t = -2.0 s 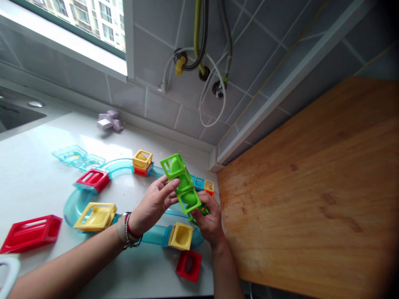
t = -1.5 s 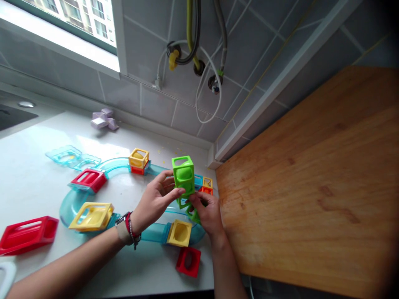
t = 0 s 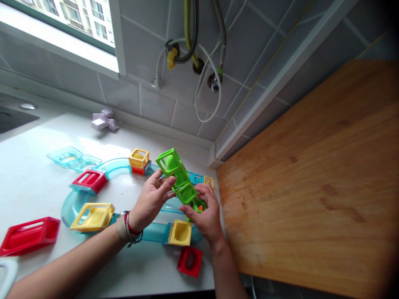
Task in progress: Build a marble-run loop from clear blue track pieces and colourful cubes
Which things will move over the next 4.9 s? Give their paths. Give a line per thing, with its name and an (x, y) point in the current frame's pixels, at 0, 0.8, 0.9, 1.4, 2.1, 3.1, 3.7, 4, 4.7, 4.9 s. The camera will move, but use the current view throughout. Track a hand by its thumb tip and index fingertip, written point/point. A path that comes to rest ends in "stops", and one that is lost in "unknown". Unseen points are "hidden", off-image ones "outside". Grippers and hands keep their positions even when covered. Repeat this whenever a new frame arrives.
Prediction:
green three-cube column: (176, 176) (178, 178) (176, 177) (175, 181) (182, 189) (176, 187) (209, 142) (205, 142) (199, 143) (191, 138)
green cube: (198, 206) (199, 206) (199, 204) (209, 190) (198, 162) (184, 157) (225, 125) (217, 128) (205, 131) (198, 127)
left hand: (175, 177)/(176, 171) (177, 179)/(175, 171) (176, 178)/(173, 167) (176, 177)/(177, 165) (185, 189)/(184, 168) (179, 182)/(177, 162) (165, 174)/(177, 170) (166, 176)/(181, 178) (167, 175)/(182, 183) (166, 175)/(182, 183)
right hand: (180, 208)/(191, 190) (177, 208)/(190, 194) (181, 208)/(192, 191) (217, 187)/(215, 180) (201, 164)/(206, 155) (183, 175)/(186, 164) (218, 134)/(218, 130) unknown

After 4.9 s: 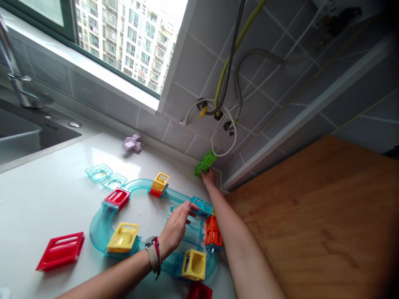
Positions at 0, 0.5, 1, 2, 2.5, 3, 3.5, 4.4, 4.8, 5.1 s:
green three-cube column: (203, 165) (195, 160) (197, 160) (200, 162) stops
green cube: (211, 157) (200, 148) (204, 151) stops
yellow cube: (194, 264) (194, 264) (194, 264) (194, 264) (194, 261) (184, 241) (186, 254) (201, 192) (187, 190) (183, 193)
yellow cube: (160, 181) (160, 181) (160, 181) (160, 181) (160, 181) (160, 181) (160, 181) (161, 180) (162, 180) (161, 173)
left hand: (191, 201)/(200, 210) (191, 202)/(200, 212) (191, 202)/(200, 212) (207, 218)/(211, 225) (189, 277)/(198, 241) (187, 259)/(184, 226) (185, 274)/(187, 236) (202, 189)/(193, 172) (171, 190)/(160, 176) (168, 181)/(162, 171)
right hand: (202, 167)/(205, 165) (193, 166)/(196, 164) (195, 167)/(198, 165) (216, 279)/(215, 262) (229, 289)/(217, 263) (226, 277)/(214, 270) (223, 278)/(219, 270) (211, 197)/(206, 192) (188, 185)/(189, 190) (183, 191)/(186, 195)

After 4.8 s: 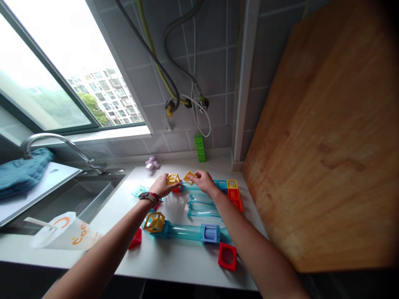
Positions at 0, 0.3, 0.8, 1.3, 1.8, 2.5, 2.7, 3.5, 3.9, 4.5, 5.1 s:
yellow cube: (190, 178) (188, 181) (190, 169) (211, 175) (202, 179) (204, 179) (207, 179) (203, 181) (201, 181) (191, 178) (191, 178)
yellow cube: (173, 179) (169, 175) (171, 188) (200, 187) (198, 194) (201, 191) (202, 191) (202, 196) (198, 195) (194, 191) (194, 190)
left hand: (180, 184)/(172, 177) (174, 178)/(169, 173) (175, 188)/(172, 175) (204, 188)/(202, 183) (204, 195)/(201, 182) (204, 195)/(204, 183) (204, 195)/(203, 181) (198, 192)/(201, 185) (196, 189)/(200, 186) (186, 184)/(197, 186) (186, 184)/(196, 188)
right hand: (186, 174)/(192, 178) (186, 180)/(193, 182) (194, 168)/(196, 156) (212, 175)/(215, 170) (199, 186)/(210, 176) (203, 182)/(209, 174) (204, 180)/(209, 174) (204, 180)/(202, 174) (200, 184)/(200, 178) (225, 179)/(232, 172) (227, 179)/(229, 176)

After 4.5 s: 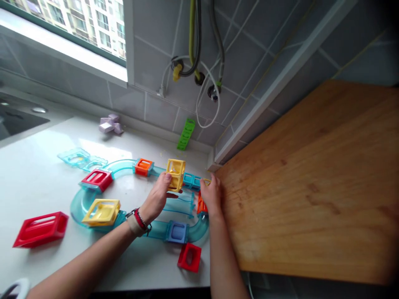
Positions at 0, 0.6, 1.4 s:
yellow cube: (176, 168) (176, 168) (167, 164)
yellow cube: (174, 183) (174, 182) (164, 178)
yellow cube: (206, 183) (209, 180) (189, 182)
long orange block: (202, 203) (202, 203) (176, 188)
left hand: (171, 173)/(177, 178) (170, 173)/(177, 180) (171, 172)/(165, 168)
right hand: (205, 178)/(211, 173) (206, 178)/(209, 176) (181, 187)/(196, 175)

